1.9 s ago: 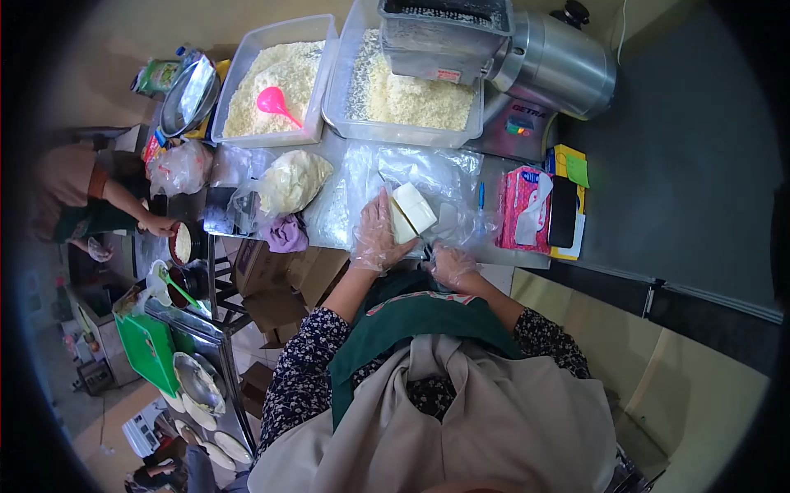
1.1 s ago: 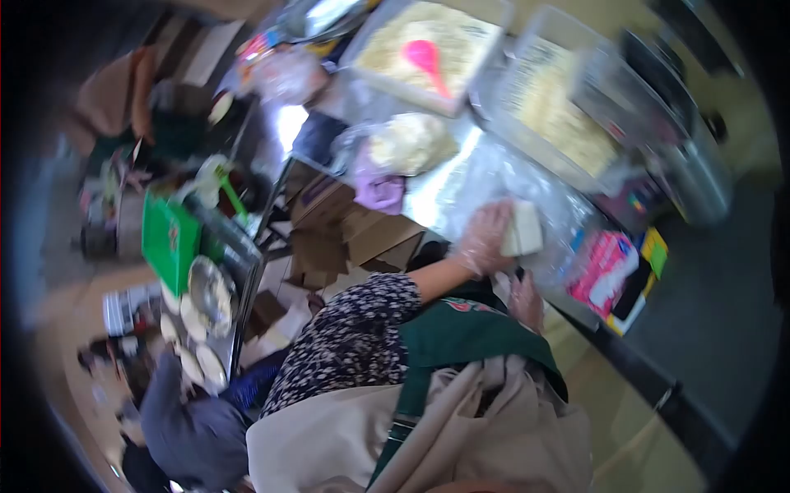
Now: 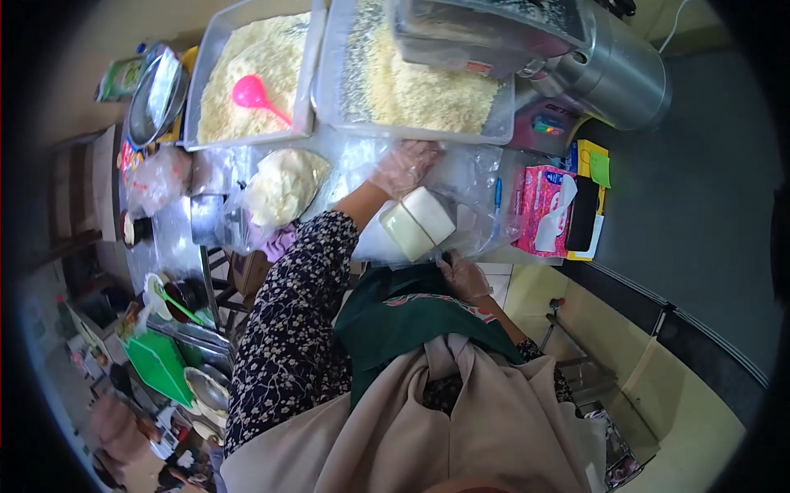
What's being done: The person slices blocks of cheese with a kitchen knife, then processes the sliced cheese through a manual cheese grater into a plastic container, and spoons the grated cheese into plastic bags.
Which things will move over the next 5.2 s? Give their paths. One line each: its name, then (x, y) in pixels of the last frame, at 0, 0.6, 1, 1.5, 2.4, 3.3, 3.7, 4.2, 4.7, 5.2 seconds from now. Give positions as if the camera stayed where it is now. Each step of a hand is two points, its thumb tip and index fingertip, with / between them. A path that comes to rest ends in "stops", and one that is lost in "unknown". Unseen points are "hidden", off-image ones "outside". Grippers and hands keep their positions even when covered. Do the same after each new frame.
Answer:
black-handled kitchen knife: hidden hidden (435, 240) (432, 239) (438, 240) (440, 235) (434, 238) (425, 228) (388, 236) (388, 233)
white cheese block: (400, 227) (400, 227) (400, 227) (406, 219) (390, 187) (350, 191) (346, 212) (368, 233) (359, 232) (361, 227)
white cheese block: (415, 244) (415, 244) (415, 244) (412, 234) (406, 213) (394, 224) stops
left hand: (431, 167)/(445, 156) (429, 164)/(442, 150) (406, 237)/(392, 186) (415, 249)/(395, 186) (402, 204)/(391, 165) (363, 199)/(340, 178) (373, 242)/(371, 190) (377, 244)/(361, 215) (371, 244)/(354, 219) (375, 239)/(356, 214)
right hand: (442, 260)/(451, 254) (440, 259)/(450, 253) (441, 256)/(448, 254) (438, 265)/(450, 258) (450, 271)/(460, 269) (453, 265)/(464, 263) (447, 262)/(459, 258) (444, 273)/(458, 270) (408, 282)/(420, 275) (407, 271)/(417, 271)

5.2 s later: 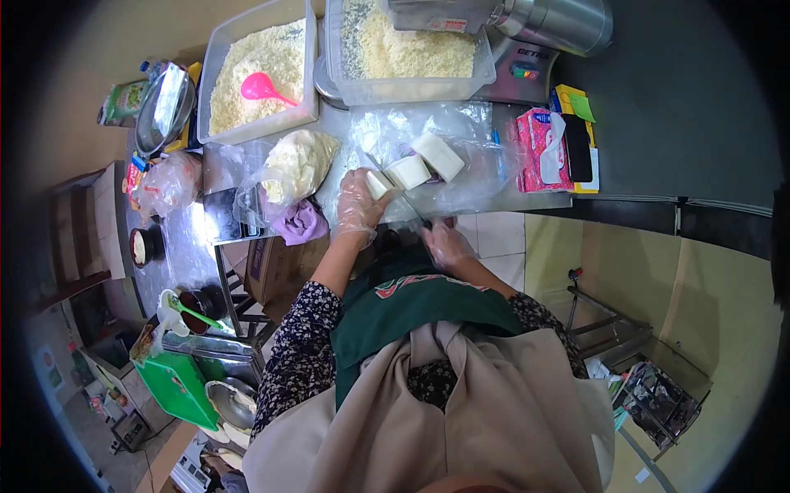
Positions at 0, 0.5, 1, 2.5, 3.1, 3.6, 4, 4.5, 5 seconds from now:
black-handled kitchen knife: (402, 196) (449, 126) (440, 116) (490, 114) stops
white cheese block: (377, 185) (325, 159) outside hidden hidden hidden hidden hidden hidden
left hand: (392, 194)/(371, 174) (327, 150)/(307, 145) outside unknown
right hand: (427, 229)/(436, 230) (494, 157)/(505, 148) (485, 134)/(483, 119) outside outside outside outside outside outside

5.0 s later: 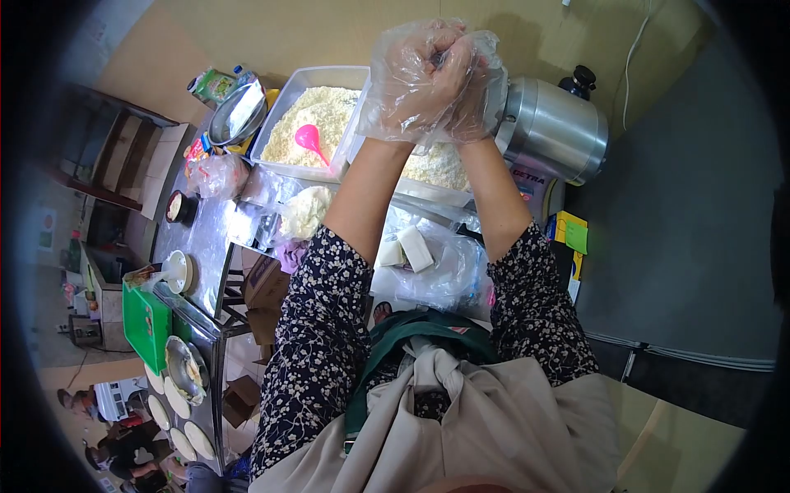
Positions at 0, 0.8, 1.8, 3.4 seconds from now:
metal grater press lever: (439, 59) (438, 70) (441, 79) (447, 87)
left hand: (471, 46)/(470, 45) (468, 52)/(474, 61) (466, 62)/(470, 69) (459, 72)/(459, 79)
right hand: (420, 61)/(423, 48) (461, 58)/(443, 58) (425, 74)/(425, 67) unknown

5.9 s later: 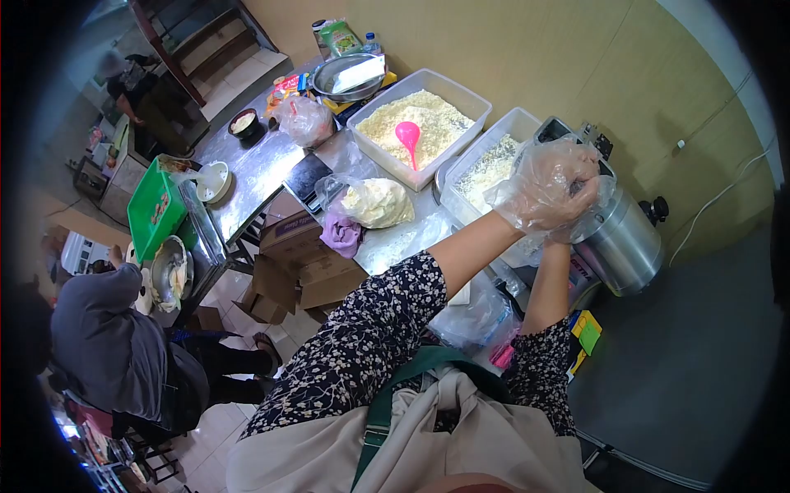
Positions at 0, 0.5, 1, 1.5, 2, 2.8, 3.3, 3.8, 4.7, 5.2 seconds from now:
white cheese block: hidden hidden hidden (432, 271) (437, 270) (421, 247) (408, 166) (591, 110) (585, 144) hidden
metal grater press lever: (576, 186) (576, 187) (574, 189) (577, 166) (572, 135) (591, 131) (615, 110) (629, 101) (617, 111) (628, 122)
left hand: (594, 185)/(590, 186) (594, 184)/(590, 186) (593, 187)/(587, 187) (431, 191)/(434, 180) (433, 290)/(450, 258) (428, 265)/(426, 246) (418, 163)/(431, 162) (594, 153)/(602, 88) (559, 140)/(561, 131) (657, 138)/(647, 126)

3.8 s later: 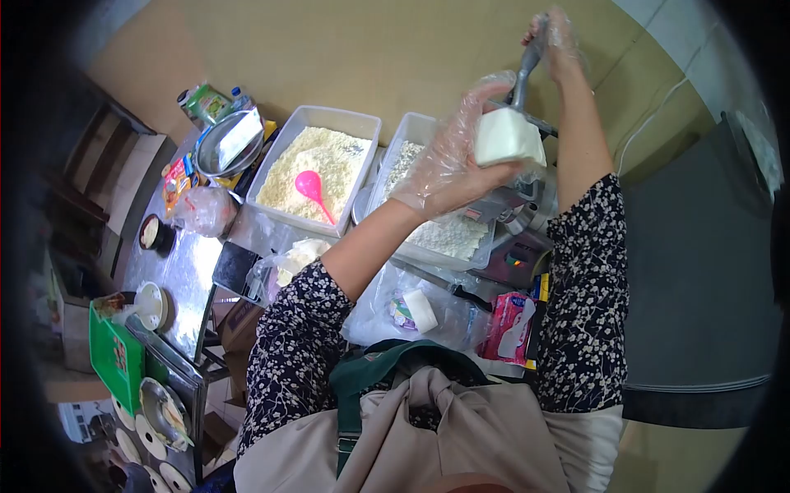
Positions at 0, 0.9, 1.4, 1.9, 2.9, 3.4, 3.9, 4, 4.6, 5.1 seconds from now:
white cheese block: (507, 138) (505, 167) hidden hidden hidden hidden hidden hidden hidden hidden
metal grater press lever: (525, 74) (514, 89) (539, 113) (528, 125) (511, 137) (508, 142) (503, 144) (504, 146) (500, 150) (495, 150)
left hand: (515, 168)/(508, 96) (472, 160)/(470, 147) (579, 130)/(563, 115) (562, 120)/(545, 115) (545, 131)/(529, 132) (545, 139)/(529, 143) (543, 145)/(525, 147) (542, 147)/(526, 150) (540, 154)/(527, 146) (537, 156)/(527, 152)
right hand: (552, 9)/(539, 22) (544, 19)/(531, 28) (497, 105)/(512, 88) (502, 116)/(509, 95) (491, 134)/(497, 114) (484, 137)/(493, 117) (482, 139)/(490, 120) (481, 142)/(488, 122) (485, 143)/(484, 125) (475, 145)/(477, 122)

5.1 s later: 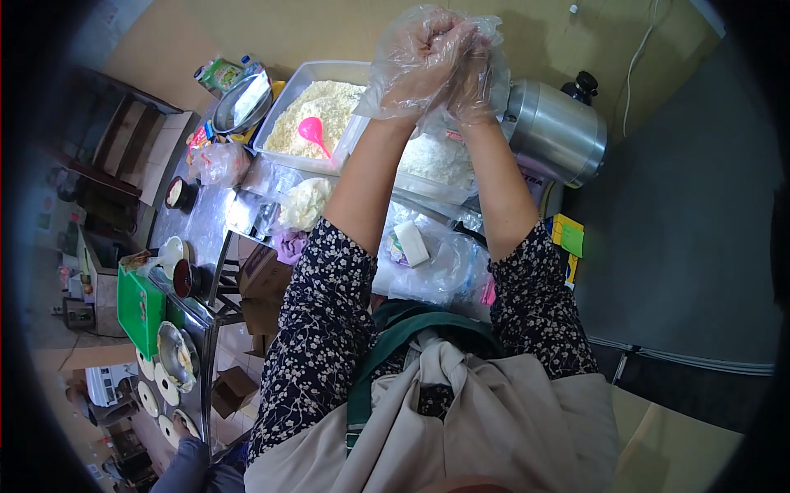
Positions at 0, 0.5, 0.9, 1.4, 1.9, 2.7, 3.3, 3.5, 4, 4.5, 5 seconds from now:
metal grater press lever: (438, 44) (438, 48) (437, 49) (437, 53) (438, 56) (436, 58) (434, 59) (435, 60) (439, 65) (444, 69) (442, 72)
left hand: (473, 33)/(467, 35) (468, 35)/(469, 40) (469, 41)/(464, 37) (467, 44)/(465, 45) (466, 47)/(462, 47) (465, 45)/(463, 48) (468, 46)/(467, 50) (466, 46)/(466, 51) (470, 52)/(471, 61) stops
right hand: (426, 49)/(426, 27) (436, 44)/(430, 33) (445, 43)/(433, 37) (437, 48)/(428, 38) (418, 65)/(426, 41) (417, 67)/(424, 44) (409, 73)/(417, 43) (413, 72)/(420, 43) (438, 59)/(418, 51) (429, 68)/(434, 55) (427, 67)/(432, 55)

